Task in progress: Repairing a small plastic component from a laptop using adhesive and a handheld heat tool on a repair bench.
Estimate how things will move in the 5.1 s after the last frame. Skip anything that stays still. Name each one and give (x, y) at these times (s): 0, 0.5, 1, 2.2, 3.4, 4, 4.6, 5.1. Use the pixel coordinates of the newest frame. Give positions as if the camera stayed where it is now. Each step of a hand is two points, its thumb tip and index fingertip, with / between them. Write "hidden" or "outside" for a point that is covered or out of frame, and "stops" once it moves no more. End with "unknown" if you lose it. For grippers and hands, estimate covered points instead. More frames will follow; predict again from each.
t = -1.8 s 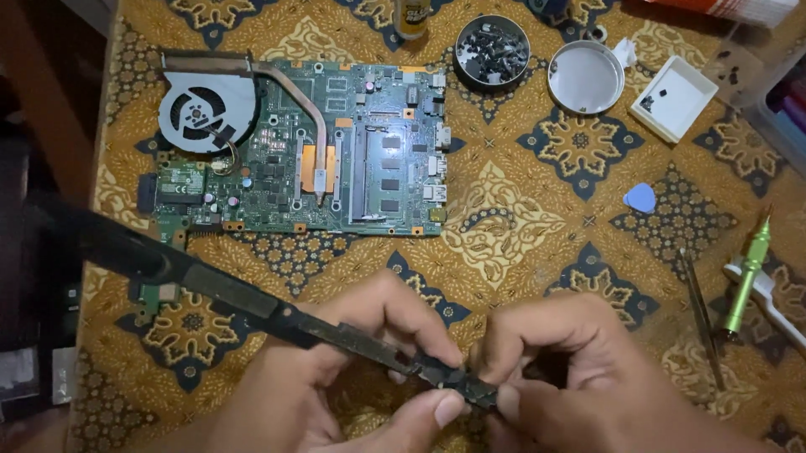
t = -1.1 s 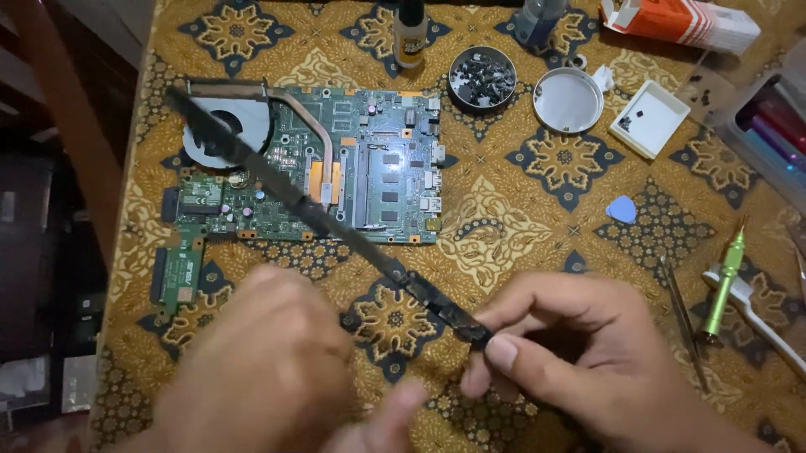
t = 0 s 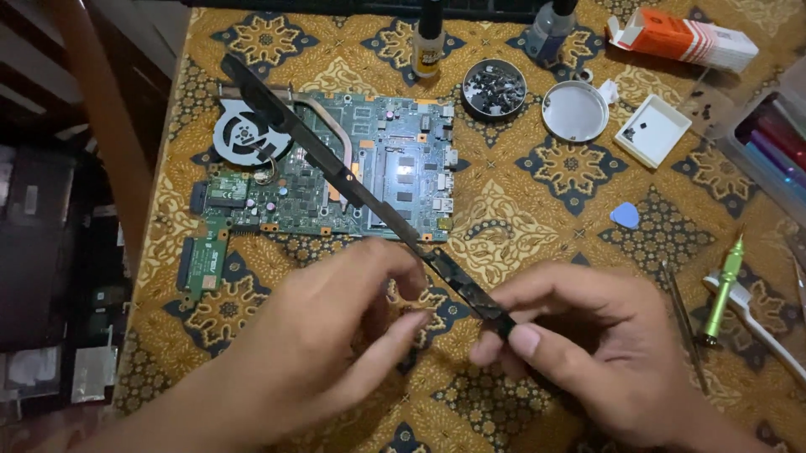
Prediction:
long black plastic laptop speaker bar: (466, 287) (425, 301) (424, 308) (468, 301) (480, 337) (473, 337) (470, 336) (467, 332)
left hand: (429, 329)/(419, 307) (444, 335)/(447, 305) (443, 335)/(433, 328) (435, 308)/(450, 337) (428, 389)/(483, 362) (449, 375)/(458, 369) (450, 378)/(471, 365) (449, 381)/(452, 365)
right hand: (512, 336)/(489, 308) (468, 347)/(444, 317) (463, 347)/(448, 335) (531, 336)/(523, 331) (517, 325)/(519, 300) (503, 333)/(507, 311) (509, 321)/(511, 301) (504, 324)/(508, 304)

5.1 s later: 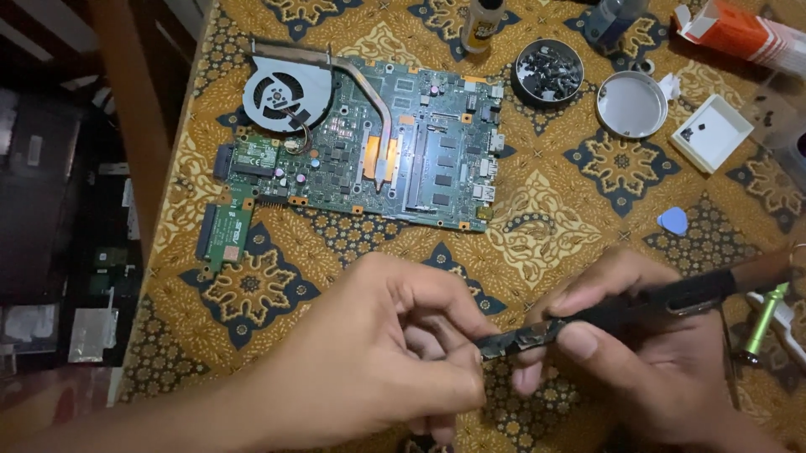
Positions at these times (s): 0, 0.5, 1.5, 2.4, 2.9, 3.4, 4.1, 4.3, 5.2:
left hand: (496, 388)/(499, 371) (501, 389)/(505, 375) (486, 382)/(491, 371) (485, 382)/(493, 375) (493, 384)/(508, 373) (484, 367)/(498, 375) (484, 365)/(501, 372) (484, 364)/(497, 374) (494, 384)/(530, 358)
right hand: (567, 335)/(570, 313) (567, 336)/(571, 314) (559, 341)/(563, 319) (556, 342)/(559, 320) (562, 333)/(566, 311) (556, 340)/(561, 314) (556, 335)/(560, 310) (558, 337)/(564, 312) (587, 328)/(584, 309)

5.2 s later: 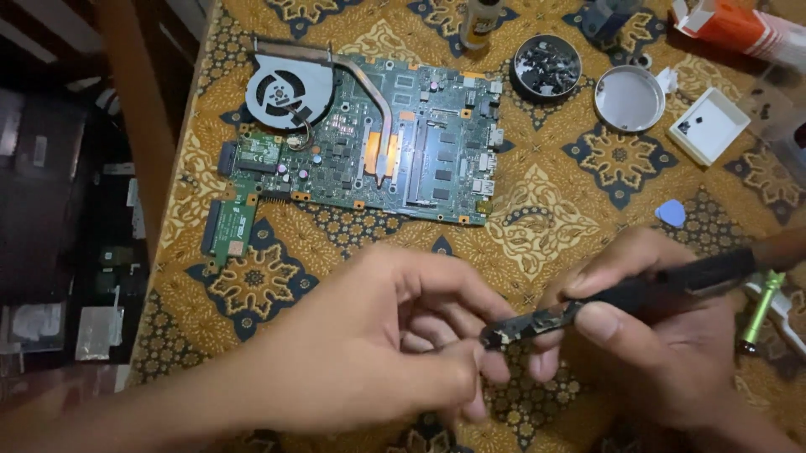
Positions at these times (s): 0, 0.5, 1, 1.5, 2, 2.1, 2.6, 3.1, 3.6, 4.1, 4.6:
long black plastic laptop speaker bar: (526, 326) (530, 342) (526, 338) (516, 338) (504, 333) (506, 335) (503, 332) (504, 333) stops
left hand: (492, 367)/(528, 343) (517, 381)/(481, 387) (509, 362)/(484, 377) (484, 370)/(474, 370) (478, 352)/(432, 364) (481, 357)/(437, 366) (479, 358)/(431, 363) (482, 358)/(446, 365) (482, 350)/(439, 362) (483, 352)/(444, 365) (486, 349)/(453, 358)
right hand: (583, 312)/(580, 294) (555, 329)/(548, 314) (548, 316)/(542, 307) (536, 317)/(533, 308) (520, 315)/(515, 307) (523, 316)/(516, 309) (519, 312)/(513, 310) (521, 313)/(514, 309) (519, 310)/(511, 308) (519, 312)/(512, 310) (522, 308)/(518, 307)

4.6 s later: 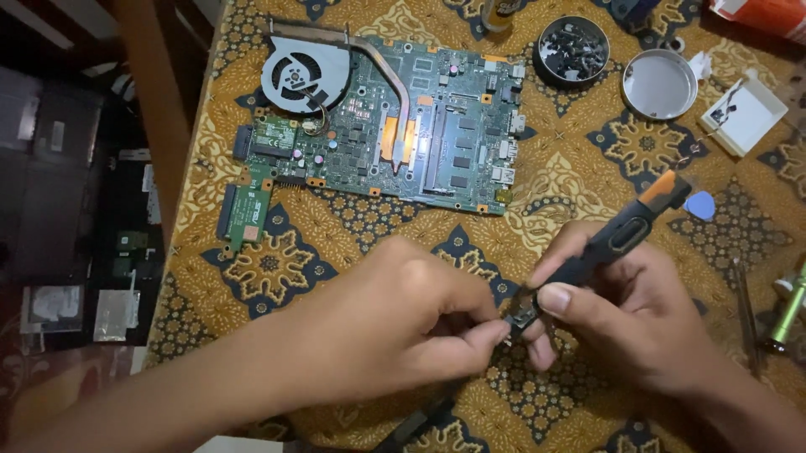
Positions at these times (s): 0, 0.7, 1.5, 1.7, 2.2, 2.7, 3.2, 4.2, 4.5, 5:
long black plastic laptop speaker bar: (523, 316) (518, 312) (518, 314) (522, 323) (522, 321) (525, 309) (518, 305) (561, 312) (559, 306) (548, 308)
left hand: (500, 337)/(465, 345) (496, 331)/(458, 348) (497, 330)/(458, 349) (497, 342)/(474, 351) (491, 338)/(472, 351) (499, 325)/(485, 336) (487, 314)/(474, 320) (503, 326)/(539, 302) (524, 334)/(536, 343) (525, 323)/(502, 354)
right hand: (539, 296)/(533, 295) (533, 295)/(529, 294) (534, 295)/(529, 296) (541, 301)/(532, 297) (540, 302)/(530, 300) (551, 292)/(543, 284) (543, 288)/(534, 280) (611, 283)/(586, 277) (605, 285)/(574, 276) (577, 290)/(544, 287)

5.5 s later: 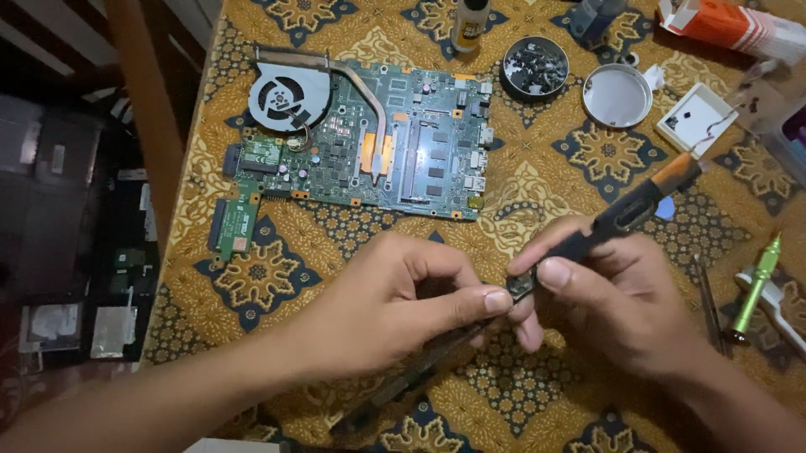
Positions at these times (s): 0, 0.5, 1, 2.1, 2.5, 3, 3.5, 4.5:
long black plastic laptop speaker bar: (519, 288) (520, 288) (520, 298) (518, 300) (520, 299) (515, 308) (517, 309) (519, 301)
left hand: (507, 300)/(484, 336) (497, 312)/(497, 331) (512, 307)/(462, 342) (508, 311)/(470, 344) (519, 304)/(470, 346) (502, 316)/(479, 347) (511, 311)/(447, 349) (510, 311)/(463, 344)
right hand: (541, 275)/(513, 274) (547, 270)/(516, 270) (539, 284)/(508, 286) (540, 290)/(505, 288) (542, 291)/(503, 296) (545, 288)/(508, 291) (537, 302)/(500, 300) (535, 296)/(499, 292)

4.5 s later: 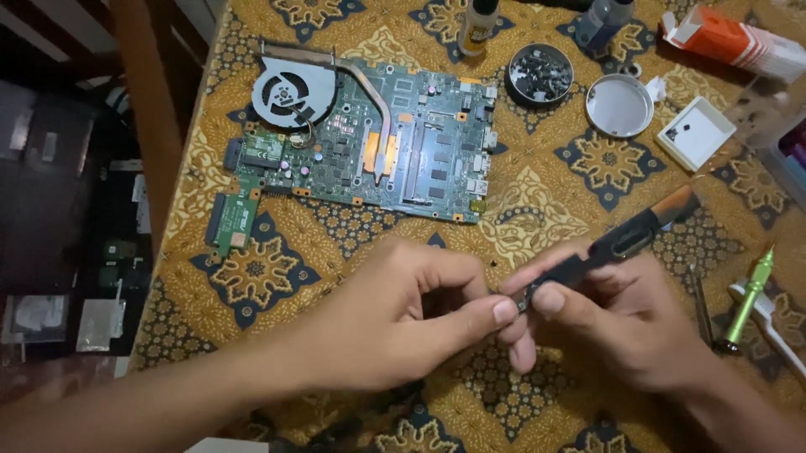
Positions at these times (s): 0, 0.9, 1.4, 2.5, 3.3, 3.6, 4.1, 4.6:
long black plastic laptop speaker bar: (523, 301) (532, 297) (530, 303) (529, 282) (524, 294) (519, 294) (523, 288) (527, 291)
left hand: (514, 310)/(465, 342) (521, 312)/(511, 342) (521, 313)/(490, 348) (509, 305)/(484, 322) (517, 311)/(521, 334) (515, 307)/(520, 336) (527, 293)/(513, 338) (520, 302)/(527, 336)
right hand: (539, 296)/(502, 291) (559, 293)/(519, 279) (545, 307)/(511, 291) (571, 265)/(543, 249) (551, 283)/(526, 268) (544, 286)/(522, 270) (542, 282)/(519, 270) (557, 270)/(532, 262)

